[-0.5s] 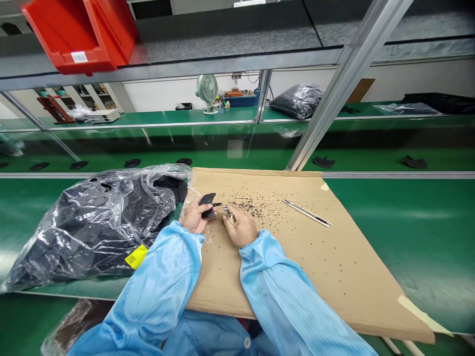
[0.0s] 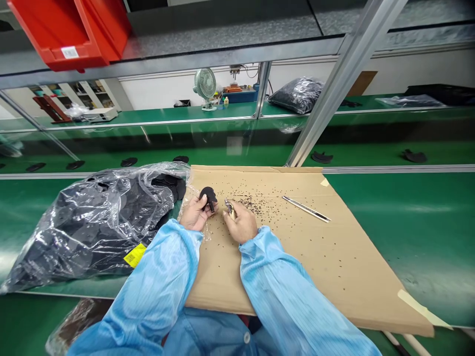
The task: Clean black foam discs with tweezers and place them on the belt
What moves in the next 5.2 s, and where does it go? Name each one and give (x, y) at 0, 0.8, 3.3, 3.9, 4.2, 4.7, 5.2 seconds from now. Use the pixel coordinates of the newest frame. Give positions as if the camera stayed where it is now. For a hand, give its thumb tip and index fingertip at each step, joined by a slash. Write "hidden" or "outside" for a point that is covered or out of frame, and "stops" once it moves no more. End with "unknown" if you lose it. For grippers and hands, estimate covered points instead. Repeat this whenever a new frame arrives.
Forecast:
small metal cutting pliers: (230, 209) (218, 218) (203, 173) (244, 200) (242, 201) (244, 201) (236, 207)
curved black plastic part: (209, 199) (207, 210) (211, 203) (221, 216) (221, 216) (222, 214) (220, 208)
black oval foam pad: hidden hidden (181, 178) (219, 203) stops
left hand: (208, 195)/(207, 192) (211, 199)/(214, 198) (218, 198)/(219, 195) (224, 205)/(222, 197) (226, 206)/(223, 198) (226, 207)/(225, 200) (219, 201)/(222, 203)
right hand: (226, 212)/(223, 203) (218, 224)/(213, 216) (194, 178)/(196, 174) (231, 204)/(233, 195) (230, 205)/(231, 198) (225, 205)/(231, 203) (226, 206)/(224, 204)

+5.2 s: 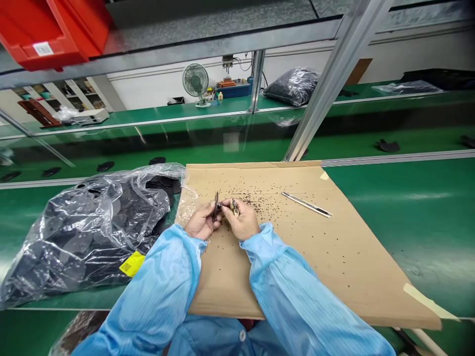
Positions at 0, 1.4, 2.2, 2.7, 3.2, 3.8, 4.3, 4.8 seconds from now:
small metal cutting pliers: (235, 207) (240, 208) (236, 211) (231, 216) (227, 221) (229, 206) (221, 210) (221, 211)
black oval foam pad: (216, 204) (220, 209) (199, 176) (187, 159) stops
curved black plastic part: hidden hidden hidden hidden (269, 126) (198, 203) (202, 207) (202, 207)
left hand: (216, 202)/(219, 203) (220, 213)/(213, 212) (210, 151)/(203, 138) unknown

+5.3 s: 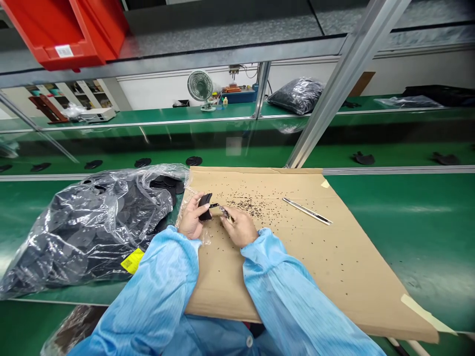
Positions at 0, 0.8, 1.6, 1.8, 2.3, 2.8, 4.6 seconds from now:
small metal cutting pliers: (226, 213) (225, 214) (229, 211) (220, 220) (216, 221) (215, 222) (200, 170)
left hand: (210, 204)/(205, 193) (210, 203)/(205, 194) (204, 198)/(205, 194) (205, 199)/(207, 199) (211, 203)/(212, 203) (212, 203)/(212, 203) unknown
right hand: (224, 217)/(217, 213) (222, 218)/(218, 216) (223, 215)/(222, 205) (216, 224)/(214, 214) (214, 226)/(212, 216) (219, 227)/(212, 222) (193, 175)/(191, 169)

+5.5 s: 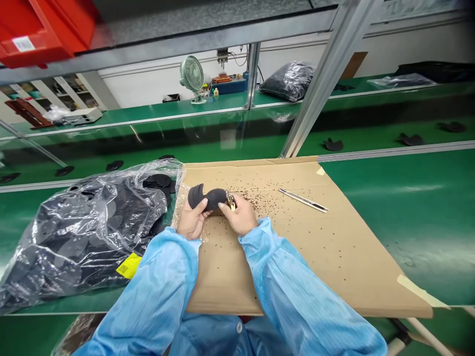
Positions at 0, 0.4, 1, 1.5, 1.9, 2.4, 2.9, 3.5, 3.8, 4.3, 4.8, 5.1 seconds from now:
small metal cutting pliers: (232, 202) (234, 200) (232, 201) (234, 198) (227, 206) (225, 209) (241, 199) (246, 196) (236, 201) stops
curved black plastic part: (196, 197) (200, 202) (211, 215) (211, 215) (211, 208) (211, 209) (203, 165) hidden hidden hidden hidden hidden
black oval foam pad: (216, 199) (215, 202) (211, 205) (210, 206) (209, 203) (209, 204) (204, 160) (200, 157) stops
left hand: (209, 200)/(203, 189) (215, 206)/(210, 194) (214, 204)/(213, 198) (214, 205)/(214, 198) (210, 201)/(213, 202) (209, 203)/(212, 202) (208, 163)/(204, 155) (245, 192)/(239, 188) (232, 204)/(230, 196) stops
right hand: (222, 202)/(223, 198) (225, 201)/(223, 197) (219, 205)/(220, 197) (215, 205)/(221, 201) (217, 206)/(214, 204) (218, 207)/(214, 205) (232, 197)/(232, 195) (235, 195)/(235, 196) (226, 202)/(226, 202) stops

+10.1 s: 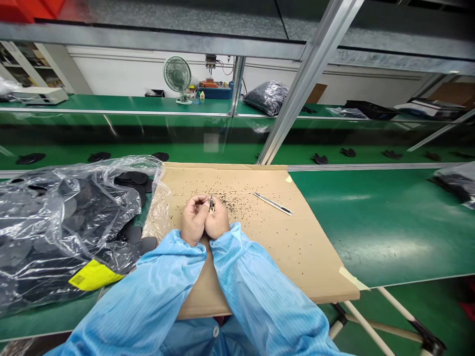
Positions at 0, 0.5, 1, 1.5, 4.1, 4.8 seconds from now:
left hand: (208, 201)/(206, 198) (208, 201)/(206, 198) (208, 201)/(206, 198) (208, 202)/(206, 198) (197, 192)/(210, 205) (191, 189)/(191, 189)

